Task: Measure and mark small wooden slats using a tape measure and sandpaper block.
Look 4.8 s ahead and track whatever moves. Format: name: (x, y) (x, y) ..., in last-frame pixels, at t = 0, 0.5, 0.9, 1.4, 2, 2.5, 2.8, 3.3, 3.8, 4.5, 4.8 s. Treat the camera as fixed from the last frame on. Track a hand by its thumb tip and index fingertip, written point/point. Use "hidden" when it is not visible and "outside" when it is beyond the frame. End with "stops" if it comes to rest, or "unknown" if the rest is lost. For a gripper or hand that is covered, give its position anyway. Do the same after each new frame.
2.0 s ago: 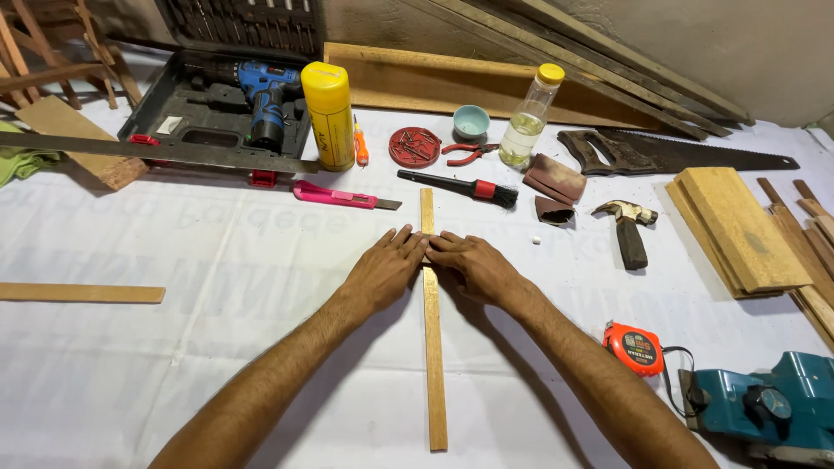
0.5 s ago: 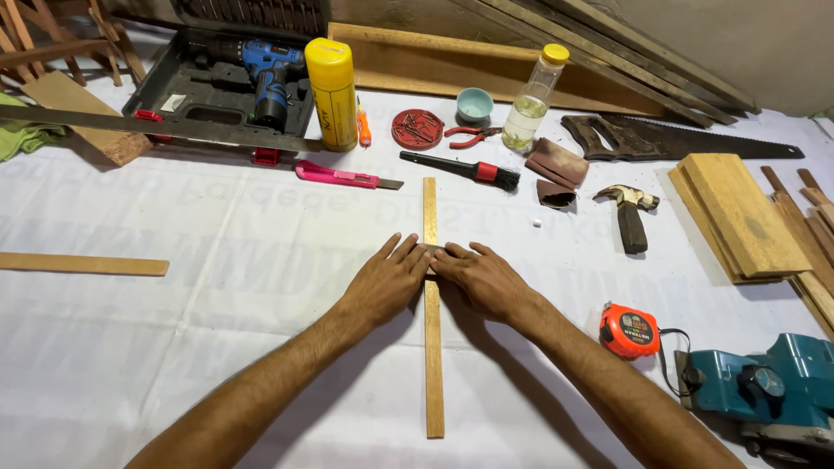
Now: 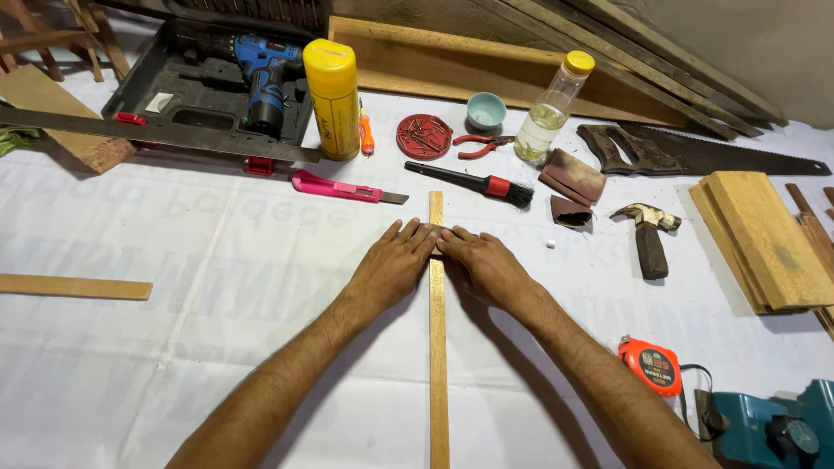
tan sandpaper block: (437, 242) (436, 231) (433, 324) (427, 228) (435, 324) (441, 277) (440, 225) (486, 256) (592, 269) (600, 269) (600, 269)
left hand: (413, 257)/(431, 231) (418, 243)/(431, 220) (403, 337)/(421, 313) (404, 249)/(421, 225) (410, 340)/(425, 307) (411, 306)/(431, 271) (416, 251)/(432, 219) (457, 243)/(460, 236) (561, 252)/(548, 239) (564, 234)/(554, 223) (559, 227)/(560, 207)
right hand: (455, 264)/(439, 242) (464, 249)/(443, 228) (454, 356)/(433, 320) (449, 256)/(430, 233) (467, 354)/(434, 328) (452, 310)/(439, 285) (448, 252)/(442, 228) (508, 255)/(494, 238) (606, 256)/(611, 245) (632, 254)/(644, 235) (629, 260)/(645, 231)

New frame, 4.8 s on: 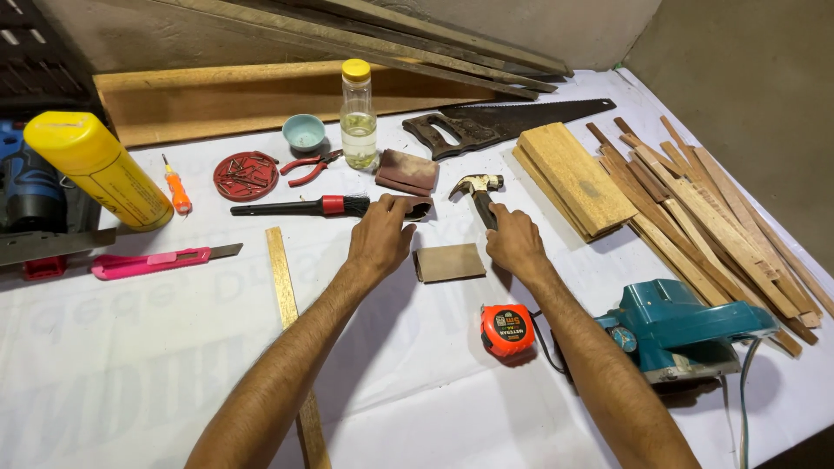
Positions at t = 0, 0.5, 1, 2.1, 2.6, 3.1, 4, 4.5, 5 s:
stack of short wide boards: (576, 180) (576, 180) (576, 180) (576, 180) (567, 195) (576, 194) stops
hand saw: (499, 124) (499, 124) (499, 124) (499, 124) (499, 124) (499, 124) (525, 132) stops
left hand: (412, 228)/(407, 210) (394, 238)/(384, 216) (414, 225)/(405, 206) (546, 211)/(516, 190) (559, 224)/(525, 208) (514, 188)/(489, 169) (446, 185)/(451, 172) (376, 215)/(377, 195) (419, 239)/(394, 222)
right hand: (488, 236)/(494, 205) (476, 244)/(488, 211) (480, 240)/(487, 208) (587, 188)/(595, 163) (574, 219)/(574, 223) (551, 156)/(552, 142) (490, 185)/(479, 166) (419, 207)/(414, 184) (437, 210)/(413, 185)

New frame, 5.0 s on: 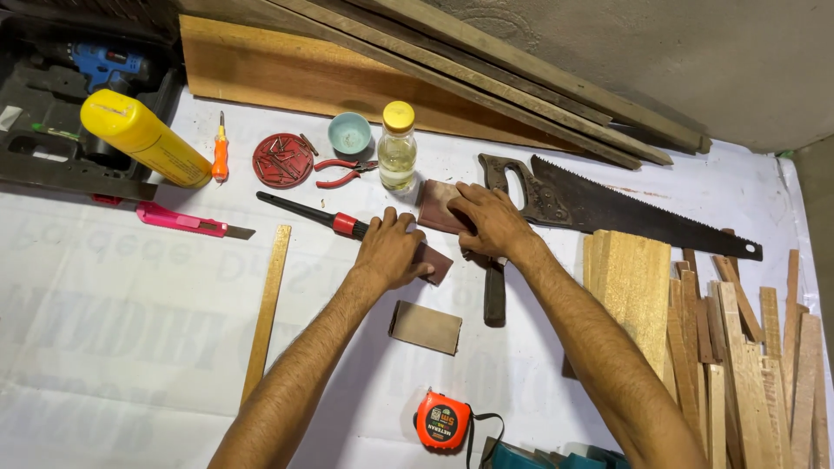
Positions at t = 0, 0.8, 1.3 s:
large folded reddish sandpaper: (442, 207) (451, 196) (451, 191)
small folded reddish sandpaper: (431, 264) (453, 218) (447, 209)
left hand: (429, 267)/(414, 238) (449, 210)/(428, 192) (448, 216)/(428, 198)
right hand: (466, 239)/(453, 204) (457, 207)/(460, 191) (457, 208)/(464, 203)

